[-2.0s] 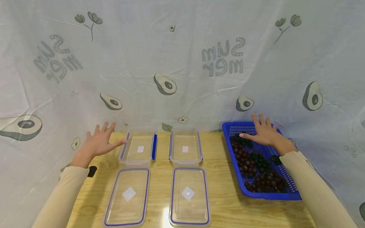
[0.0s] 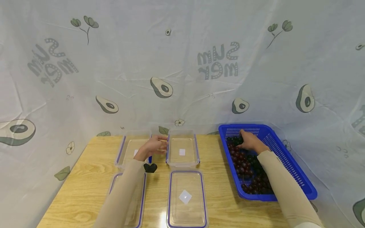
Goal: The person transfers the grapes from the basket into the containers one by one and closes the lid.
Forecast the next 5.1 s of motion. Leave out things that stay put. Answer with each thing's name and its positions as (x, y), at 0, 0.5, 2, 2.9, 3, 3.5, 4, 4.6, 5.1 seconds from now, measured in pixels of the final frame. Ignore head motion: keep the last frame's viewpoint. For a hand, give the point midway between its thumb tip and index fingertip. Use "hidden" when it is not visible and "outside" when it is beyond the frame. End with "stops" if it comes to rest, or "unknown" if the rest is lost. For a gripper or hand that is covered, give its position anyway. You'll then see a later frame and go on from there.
dark green grape bunch: (236, 141) (237, 141) (211, 124) (180, 145) (178, 147) (176, 153) stops
right hand: (241, 140) (242, 141) (214, 120) (181, 139) (180, 142) (177, 149) (177, 153) (185, 134) (218, 125)

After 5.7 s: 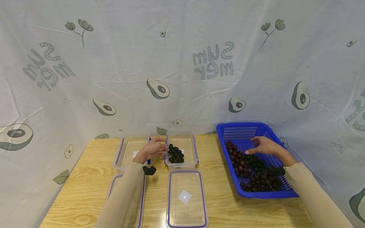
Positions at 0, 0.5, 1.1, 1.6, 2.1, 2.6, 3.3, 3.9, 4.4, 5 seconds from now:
dark green grape bunch: (255, 162) (255, 162) (258, 162) (258, 163) (255, 159) (252, 144) (245, 125) (216, 124) (192, 135) (187, 145)
right hand: (251, 146) (256, 156) (255, 159) (256, 157) (254, 156) (253, 139) (254, 119) (224, 117) (198, 127) (188, 138)

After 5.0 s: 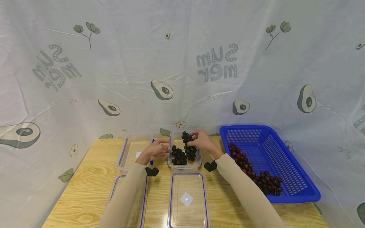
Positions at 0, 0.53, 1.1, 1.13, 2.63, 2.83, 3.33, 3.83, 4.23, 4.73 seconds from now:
red grape bunch: (241, 160) (241, 160) (241, 160) (241, 160) (241, 160) (241, 160) (241, 162) (240, 159) (243, 148) (243, 134)
left hand: (174, 145) (174, 146) (173, 145) (173, 145) (125, 146) stops
right hand: (191, 139) (187, 142) (188, 144) (188, 144) (241, 151) (241, 153) (240, 159) (241, 156) (247, 141) (248, 126)

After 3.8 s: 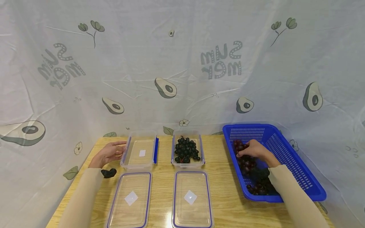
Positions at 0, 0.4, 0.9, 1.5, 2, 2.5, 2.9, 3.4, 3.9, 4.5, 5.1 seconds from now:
red grape bunch: (245, 158) (247, 147) (247, 132) (227, 120) (186, 120) (148, 131) (137, 141) (135, 147) (134, 148) stops
right hand: (245, 155) (251, 139) (252, 125) (230, 115) (188, 115) (150, 125) (139, 136) (137, 143) (135, 142) (139, 145) (140, 144)

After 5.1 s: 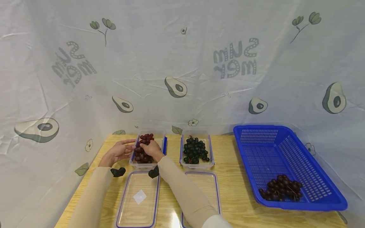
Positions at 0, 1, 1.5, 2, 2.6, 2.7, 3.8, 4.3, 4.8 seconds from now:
dark red grape bunch: (282, 189) (282, 189) (282, 189) (282, 189) (282, 192) (281, 191) (283, 182) (282, 169) (269, 150)
right hand: (149, 143) (180, 119) (237, 140) (274, 178) (281, 191) (281, 191) (284, 180) (284, 164) (272, 143)

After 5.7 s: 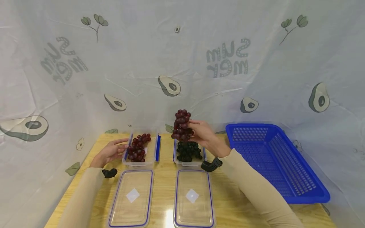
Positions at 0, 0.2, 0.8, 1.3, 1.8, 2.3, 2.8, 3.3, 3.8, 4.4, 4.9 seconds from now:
dark red grape bunch: (182, 127) (166, 129) (149, 140) (148, 139) (144, 144) (144, 146) stops
left hand: (131, 142) (132, 143) (131, 143) (131, 143) (132, 143) (131, 142) (131, 142) (131, 143) (124, 143) (116, 174) (119, 184)
right hand: (186, 122) (169, 126) (152, 135) (152, 135) (148, 140) (149, 143) (148, 146) (149, 147) (150, 143) (153, 167) (153, 188)

